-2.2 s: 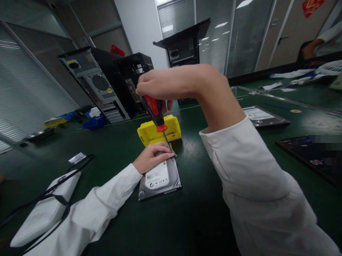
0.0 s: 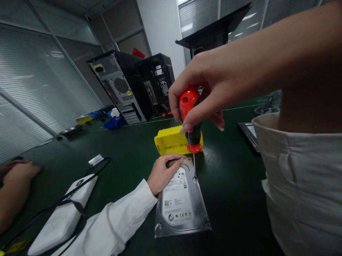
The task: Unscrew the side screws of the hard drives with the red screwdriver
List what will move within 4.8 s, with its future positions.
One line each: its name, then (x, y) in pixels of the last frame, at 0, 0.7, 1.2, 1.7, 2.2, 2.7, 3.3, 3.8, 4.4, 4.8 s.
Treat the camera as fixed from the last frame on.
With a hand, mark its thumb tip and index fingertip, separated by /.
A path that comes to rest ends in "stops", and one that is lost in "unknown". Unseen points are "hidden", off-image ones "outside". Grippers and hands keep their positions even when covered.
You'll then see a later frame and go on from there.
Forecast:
left hand: (183, 160)/(186, 158) (184, 161)/(187, 157) (185, 162)/(188, 158) (184, 161)/(187, 157) (183, 161)/(186, 157) (182, 160)/(186, 156) (196, 198)/(200, 170) (201, 206)/(204, 178) (202, 203)/(205, 178) (201, 205)/(204, 180)
right hand: (184, 130)/(179, 112) (162, 120)/(188, 114) (165, 109)/(164, 119) (164, 99)/(168, 108) (164, 111)/(160, 115) (166, 111)/(172, 111) (159, 100)/(164, 108) (175, 127)/(166, 115) (173, 118)/(188, 109) unknown

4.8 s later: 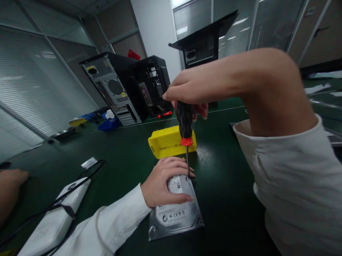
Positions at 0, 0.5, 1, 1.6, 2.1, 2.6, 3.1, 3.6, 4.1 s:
red and black screwdriver: (182, 127) (177, 129) (173, 136) (174, 134) (172, 135) (179, 125) (174, 129) (185, 124) (178, 125)
left hand: (191, 203)/(195, 179) (192, 203)/(194, 177) (193, 206)/(195, 179) (195, 206)/(197, 179) stops

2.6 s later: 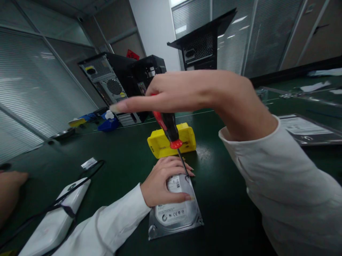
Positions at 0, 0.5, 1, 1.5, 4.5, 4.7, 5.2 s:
red and black screwdriver: (170, 128) (165, 132) (177, 126) (170, 127) (257, 14) (252, 20) (241, 31)
left hand: (192, 203)/(193, 179) (189, 202)/(191, 177) (189, 202)/(192, 178) (190, 202)/(192, 178) (183, 143)/(183, 143) (181, 143)/(181, 143) (181, 141)/(178, 141)
right hand: (126, 108)/(157, 113) (137, 122)/(151, 121) (144, 114)/(175, 112) (144, 102)/(172, 116) outside outside outside/(236, 17)

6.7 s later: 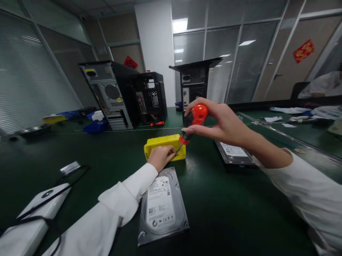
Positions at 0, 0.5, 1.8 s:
red and black screwdriver: (191, 127) (201, 129) (217, 161)
left hand: (176, 154)/(174, 154) (177, 155)/(175, 154) (188, 223)/(187, 223)
right hand: (185, 132)/(187, 115) (198, 141)/(200, 122) (196, 171)/(208, 150)

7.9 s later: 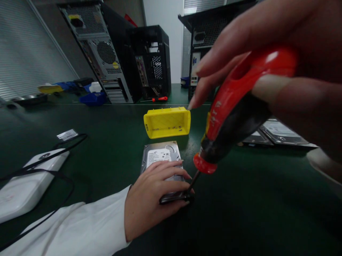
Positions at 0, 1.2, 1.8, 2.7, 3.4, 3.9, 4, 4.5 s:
red and black screwdriver: (233, 119) hidden hidden hidden hidden hidden hidden (194, 120)

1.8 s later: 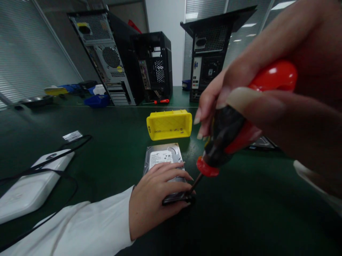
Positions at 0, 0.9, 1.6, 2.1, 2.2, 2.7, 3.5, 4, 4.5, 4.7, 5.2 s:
red and black screwdriver: hidden hidden hidden hidden hidden (197, 125) (205, 124) (208, 124) (191, 128) (204, 130) (198, 125)

